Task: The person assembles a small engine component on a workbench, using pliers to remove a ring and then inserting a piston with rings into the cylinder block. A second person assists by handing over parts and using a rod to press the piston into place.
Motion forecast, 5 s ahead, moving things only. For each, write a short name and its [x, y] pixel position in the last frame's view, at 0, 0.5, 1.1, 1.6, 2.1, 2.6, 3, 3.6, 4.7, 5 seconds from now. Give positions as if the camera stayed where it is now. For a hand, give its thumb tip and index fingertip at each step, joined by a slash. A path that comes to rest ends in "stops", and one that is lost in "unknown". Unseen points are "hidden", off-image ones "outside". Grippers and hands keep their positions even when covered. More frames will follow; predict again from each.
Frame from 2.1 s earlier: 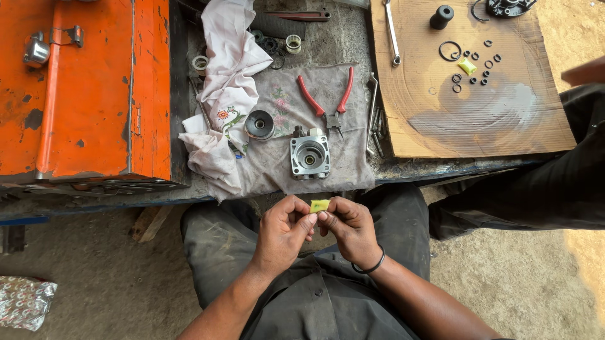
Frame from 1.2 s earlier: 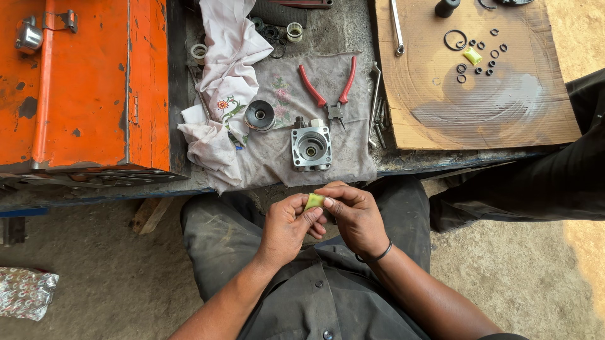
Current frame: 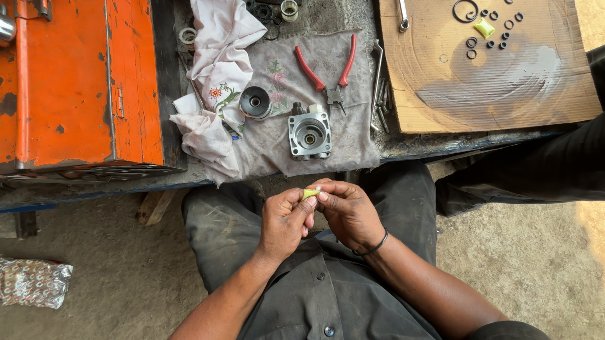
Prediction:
small yellow grease sachet: [310, 193] [309, 192] [311, 188] [308, 188] [259, 157] [251, 156] [245, 156] stops
round metal piston with black top: [254, 102] [254, 102] [254, 102] [254, 102] [254, 102] [254, 102] [254, 102] [258, 99] [291, 185] [290, 184]
left hand: [314, 196]/[318, 207] [316, 193]/[318, 207] [315, 190]/[312, 207] [312, 188]/[306, 204] [267, 158]/[261, 163] [261, 138]/[239, 125] [269, 127]/[238, 91] [263, 116]/[248, 86] [299, 208]/[292, 171] [288, 188]/[292, 174]
right hand: [323, 194]/[312, 190] [323, 192]/[313, 189] [322, 191]/[315, 185] [320, 195]/[311, 186] [343, 193]/[329, 177] [339, 193]/[327, 182] [344, 192]/[333, 180] [341, 195]/[329, 185] [336, 207]/[299, 166] [337, 211]/[294, 184]

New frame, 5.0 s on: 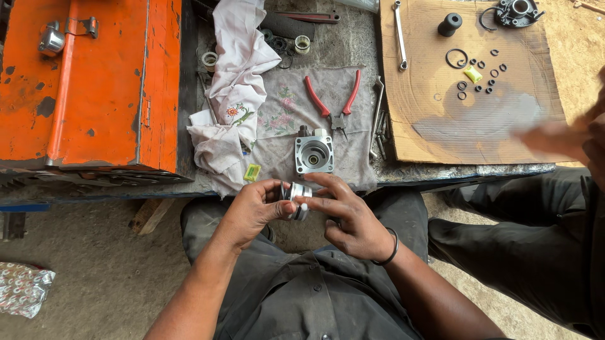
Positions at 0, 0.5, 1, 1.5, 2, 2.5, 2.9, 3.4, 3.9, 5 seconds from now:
round metal piston with black top: [296, 200] [301, 201] [297, 197] [288, 188] [293, 202] [284, 197] [283, 211] [288, 216] [288, 218] [287, 188]
left hand: [292, 204]/[295, 192] [294, 201]/[300, 193] [285, 183]/[297, 189] [275, 172]/[288, 181] [284, 188]/[296, 193] [274, 181]/[287, 191] [287, 233]/[285, 196] [289, 239]/[287, 199] [285, 242]/[285, 200] [269, 194]/[289, 176]
right hand: [337, 229]/[299, 201] [340, 223]/[308, 191] [334, 213]/[304, 183] [324, 211]/[291, 193] [326, 214]/[290, 184] [312, 219]/[281, 201] [323, 223]/[289, 188] [327, 225]/[290, 194] [332, 225]/[294, 200] [286, 222]/[303, 166]

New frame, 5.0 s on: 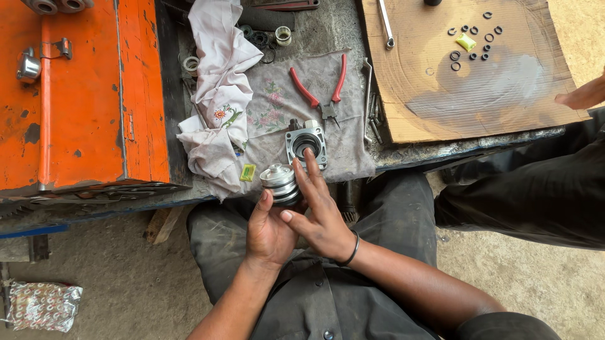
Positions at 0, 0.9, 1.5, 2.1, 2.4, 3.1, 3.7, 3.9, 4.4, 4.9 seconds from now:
round metal piston with black top: [281, 184] [279, 168] [274, 167] [272, 170] [283, 183] [300, 194] [296, 195] [298, 196] [293, 200] [270, 181]
left hand: [264, 193]/[284, 172] [271, 177]/[275, 160] [283, 180]/[263, 164] [267, 176]/[261, 166] [271, 176]/[276, 172] [301, 207]/[292, 180] [295, 216]/[288, 180] [297, 217]/[288, 181] [289, 219]/[290, 181] [267, 191]/[259, 171]
right hand: [283, 219]/[295, 161] [295, 208]/[297, 163] [280, 209]/[298, 162] [278, 230]/[283, 171] [290, 219]/[281, 168] [312, 198]/[295, 177] [326, 187]/[299, 179] [329, 195]/[299, 179] [318, 213]/[301, 181] [324, 205]/[291, 197]

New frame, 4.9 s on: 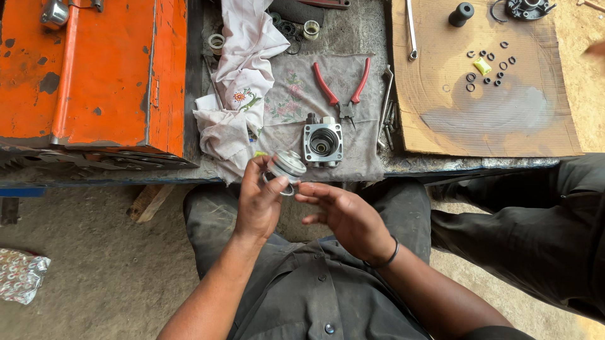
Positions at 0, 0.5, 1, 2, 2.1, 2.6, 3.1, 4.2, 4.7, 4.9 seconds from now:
round metal piston with black top: [285, 171] [288, 177] [296, 181] [325, 181] [330, 180] [330, 192] [331, 193] [349, 117] [340, 125] [340, 121]
left hand: [282, 179]/[275, 160] [273, 175]/[285, 165] [285, 182]/[290, 175] [307, 182]/[316, 177] [312, 187]/[320, 178] [311, 190]/[317, 178] [311, 193]/[316, 181] [321, 147]/[311, 120] [324, 155]/[315, 129] [324, 155]/[316, 129]
right hand: [342, 199]/[305, 188] [302, 223]/[309, 170] [301, 227]/[307, 175] [322, 196]/[340, 162] [327, 195]/[341, 164] [329, 207]/[333, 175] [333, 201]/[332, 181] [364, 110]/[347, 120] [356, 117]/[343, 128] [356, 113]/[340, 127]

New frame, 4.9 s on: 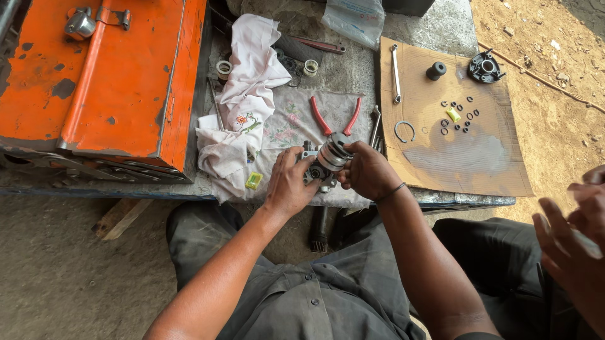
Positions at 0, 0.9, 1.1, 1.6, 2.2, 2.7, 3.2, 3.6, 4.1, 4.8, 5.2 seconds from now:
round metal piston with black top: [334, 152] [323, 156] [322, 158] [320, 160] [322, 163] [322, 163] stops
left hand: [317, 182]/[311, 157] [316, 174]/[309, 142] [317, 171]/[312, 144] [319, 157]/[316, 152] [319, 163]/[308, 156] [318, 157]/[307, 161] [315, 161]/[297, 152] [315, 159]/[300, 146] [312, 160]/[306, 153] [302, 154]/[304, 153] [301, 158]/[303, 154]
right hand: [348, 146]/[333, 157] [334, 151]/[328, 158] [332, 151]/[329, 159] [329, 148]/[323, 155] [327, 156]/[329, 166] [326, 155]/[331, 166] [324, 158]/[336, 160] [325, 161]/[335, 158] [328, 160]/[329, 156] stops

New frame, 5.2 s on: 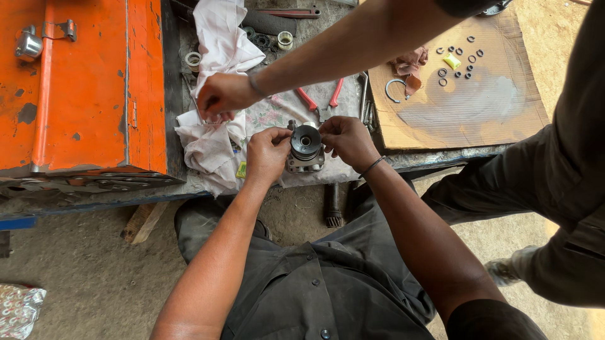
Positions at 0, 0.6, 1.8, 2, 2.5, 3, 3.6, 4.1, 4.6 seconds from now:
left hand: [289, 138]/[291, 134] [291, 141]/[291, 142] [288, 147]/[286, 149] [290, 149]/[284, 152] [289, 153]/[285, 153] stops
right hand: [320, 136]/[320, 133] [321, 140]/[325, 142] [319, 143]/[328, 145] [319, 147]/[329, 149] [327, 149]/[325, 149] [323, 148]/[329, 150] [328, 108]/[322, 106] [343, 104]/[335, 119] [302, 106]/[282, 102]

